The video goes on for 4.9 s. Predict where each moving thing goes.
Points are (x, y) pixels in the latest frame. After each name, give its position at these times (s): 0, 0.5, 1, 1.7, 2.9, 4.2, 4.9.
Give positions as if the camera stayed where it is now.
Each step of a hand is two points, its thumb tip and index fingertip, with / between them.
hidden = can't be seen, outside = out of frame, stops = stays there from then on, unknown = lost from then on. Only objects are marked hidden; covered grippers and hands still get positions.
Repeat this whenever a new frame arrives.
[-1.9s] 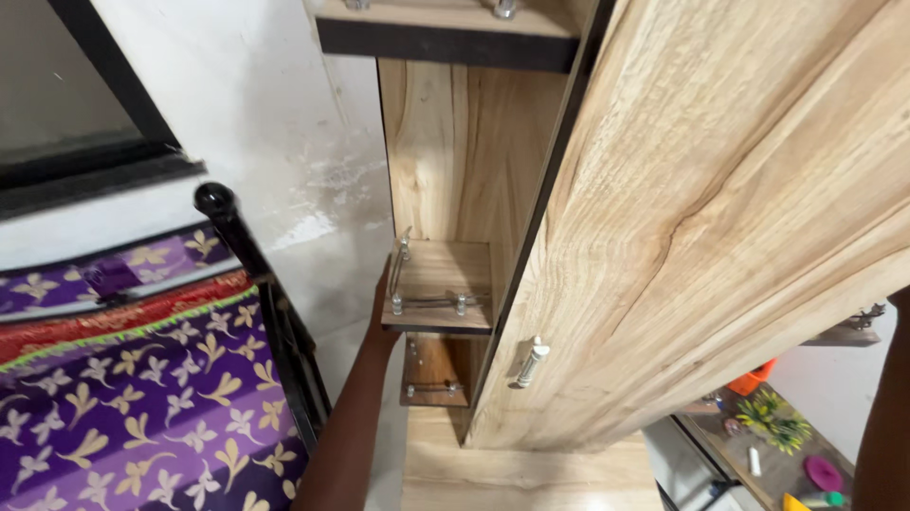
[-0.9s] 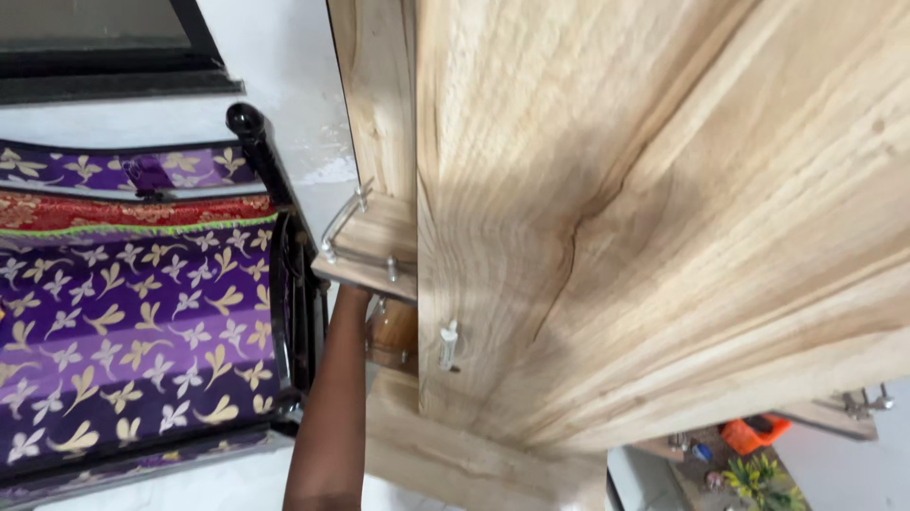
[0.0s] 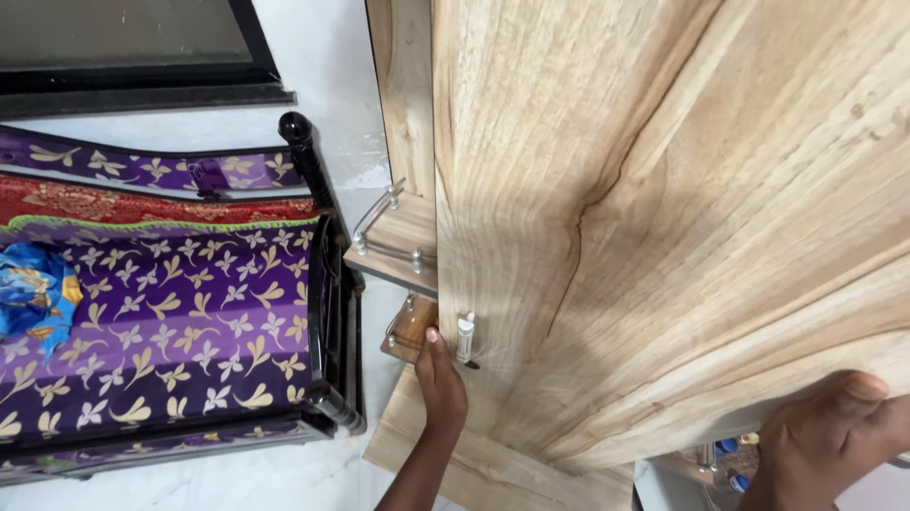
tall light wooden cabinet with side shelves: (583, 213) (580, 199) (602, 147) (636, 134) (614, 165) (580, 149) (611, 153)
left hand: (431, 337)/(460, 332) (438, 325)/(466, 329) (456, 312)/(470, 301) (450, 302)/(460, 288) (391, 241)/(391, 223) (391, 231)/(387, 219) (393, 236)/(396, 221)
right hand: (859, 407)/(871, 320) (865, 363)/(851, 308) (839, 260)/(805, 245) (848, 223)/(805, 207) (845, 242)/(810, 225) (804, 206)/(768, 202) (806, 195)/(773, 192)

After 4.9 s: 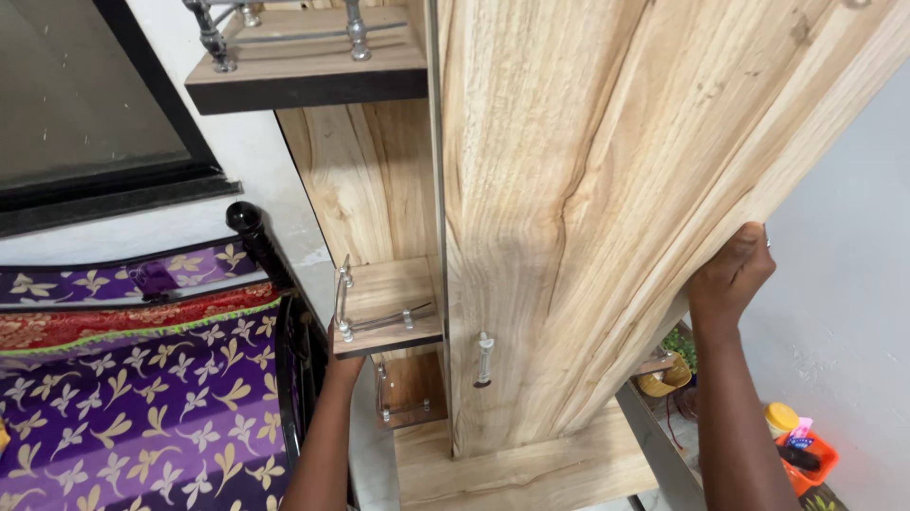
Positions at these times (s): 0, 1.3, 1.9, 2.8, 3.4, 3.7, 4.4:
tall light wooden cabinet with side shelves: (564, 203) (576, 193) (531, 155) (497, 153) (451, 132) (444, 138) (441, 133)
left hand: (360, 309)/(361, 292) (323, 323)/(344, 314) (300, 328)/(325, 322) (341, 317)/(324, 299) (329, 274)/(326, 266) (331, 274)/(323, 263) (363, 322)/(337, 318)
right hand: (751, 229)/(718, 225) (734, 189)/(694, 172) (659, 134)/(622, 125) (639, 146)/(610, 152) (625, 153)/(605, 170) (624, 149)/(605, 166) (621, 155)/(603, 174)

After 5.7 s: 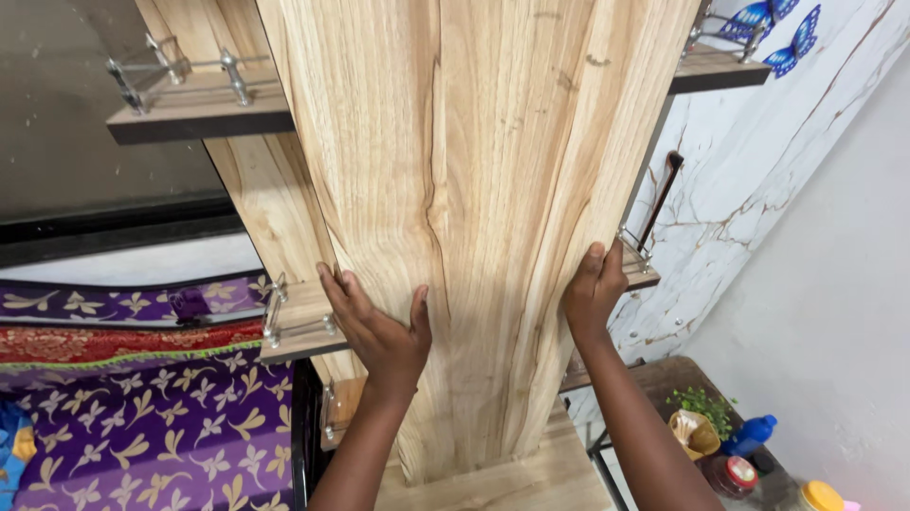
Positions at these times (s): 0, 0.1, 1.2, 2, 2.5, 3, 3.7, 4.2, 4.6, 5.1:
tall light wooden cabinet with side shelves: (429, 213) (427, 217) (418, 176) (417, 164) (420, 168) (407, 166) (404, 173) stops
left hand: (425, 286)/(346, 273) (424, 290)/(326, 279) (422, 248)/(333, 229) (415, 230)/(334, 208) (415, 230)/(337, 210) (406, 235)/(324, 215) (401, 236)/(322, 216) stops
right hand: (598, 249)/(592, 236) (598, 246)/(592, 239) (580, 209)/(582, 197) (562, 193)/(558, 193) (556, 192)/(553, 193) (558, 199)/(555, 194) (551, 201)/(549, 203) (550, 204)/(551, 202) (551, 202)/(545, 211) (547, 199)/(543, 207)

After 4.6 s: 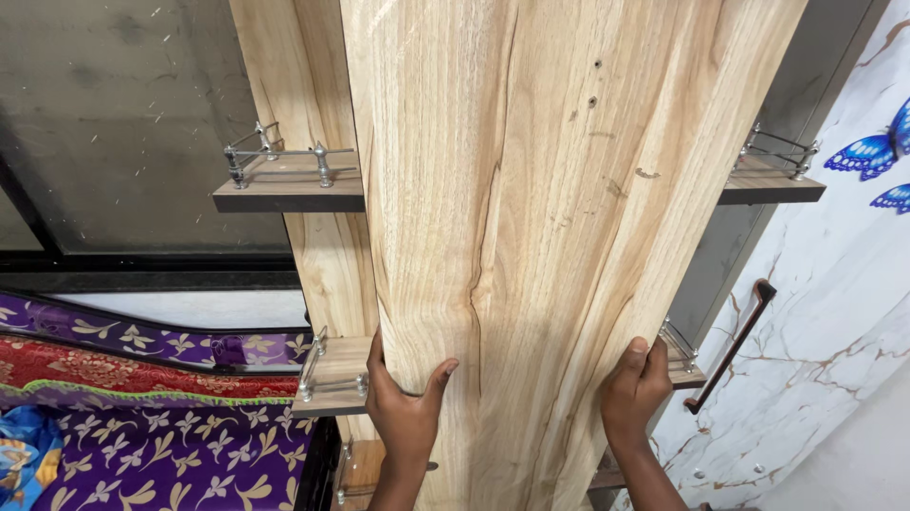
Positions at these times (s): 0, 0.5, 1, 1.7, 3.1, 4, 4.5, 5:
tall light wooden cabinet with side shelves: (472, 295) (472, 290) (473, 290) (468, 294) (462, 282) (468, 277) (465, 274) (469, 283)
left hand: (456, 363)/(379, 331) (455, 359)/(381, 328) (457, 357)/(381, 326) (450, 353)/(381, 325) (450, 347)/(384, 320) stops
right hand: (640, 340)/(630, 344) (635, 334)/(626, 338) (627, 334)/(624, 330) (622, 327)/(619, 327) (633, 332)/(632, 327) (621, 318)/(614, 326) (625, 323)/(615, 320) (625, 321)/(614, 319)

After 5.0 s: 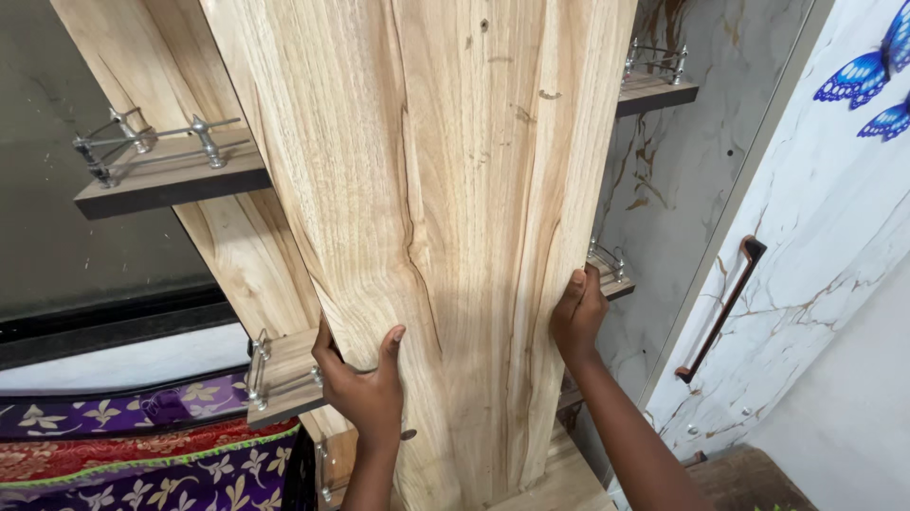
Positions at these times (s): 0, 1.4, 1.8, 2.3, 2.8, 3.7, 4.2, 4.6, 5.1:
tall light wooden cabinet with side shelves: (409, 248) (390, 223) (366, 212) (394, 195) (389, 192) (392, 212) (393, 202) (398, 199) (409, 197)
left hand: (403, 321)/(322, 307) (388, 297)/(321, 287) (366, 282)/(288, 270) (334, 97)/(247, 44) (355, 103)/(275, 51) (358, 123)/(287, 63) (363, 248)/(288, 212) (361, 247)/(297, 207) (368, 251)/(298, 213)
right hand: (577, 260)/(566, 259) (565, 257)/(559, 252) (556, 235)/(558, 221) (563, 38)/outside (561, 35)/outside (556, 65)/(604, 6) (529, 183)/(568, 157) (530, 180)/(561, 158) (530, 169)/(553, 152)

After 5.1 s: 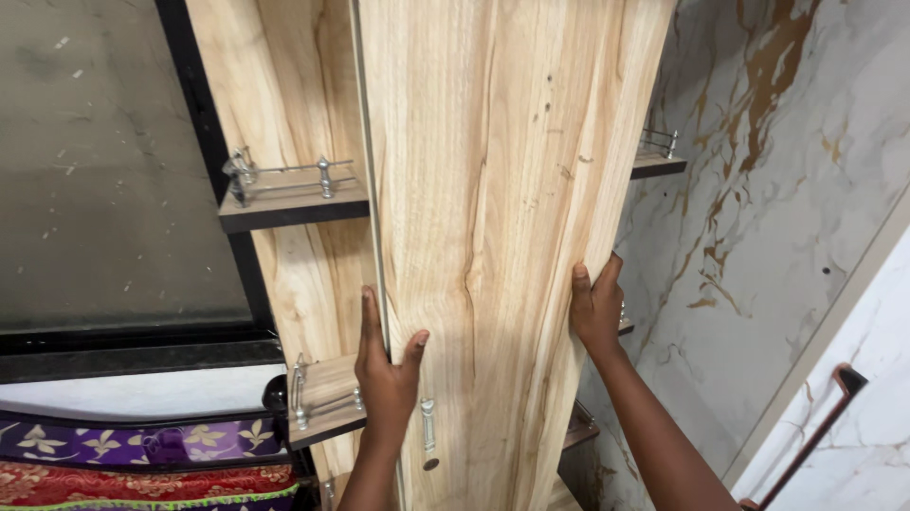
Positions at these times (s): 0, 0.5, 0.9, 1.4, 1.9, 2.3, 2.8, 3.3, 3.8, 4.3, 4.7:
tall light wooden cabinet with side shelves: (466, 281) (472, 307) (473, 301) (456, 297) (455, 298) (445, 290) (434, 282) (426, 275) (424, 260) (414, 245) (397, 248)
left hand: (428, 332)/(365, 289) (284, 280)/(219, 286) (290, 283)/(234, 285) (286, 282)/(222, 287) (567, 295)/(567, 246) (557, 293)/(559, 244) (549, 291)/(553, 245) (541, 285)/(551, 244) (524, 274)/(538, 233) (502, 260)/(512, 224) (475, 270)/(462, 236)
right hand: (580, 263)/(597, 249) (624, 234)/(616, 234) (606, 251)/(605, 239) (589, 251)/(598, 231) (583, 248)/(587, 232) (576, 251)/(585, 234) (579, 253)/(593, 242) (588, 241)/(599, 234) (587, 218)/(598, 213) (582, 211)/(595, 208) (582, 232)/(593, 230)

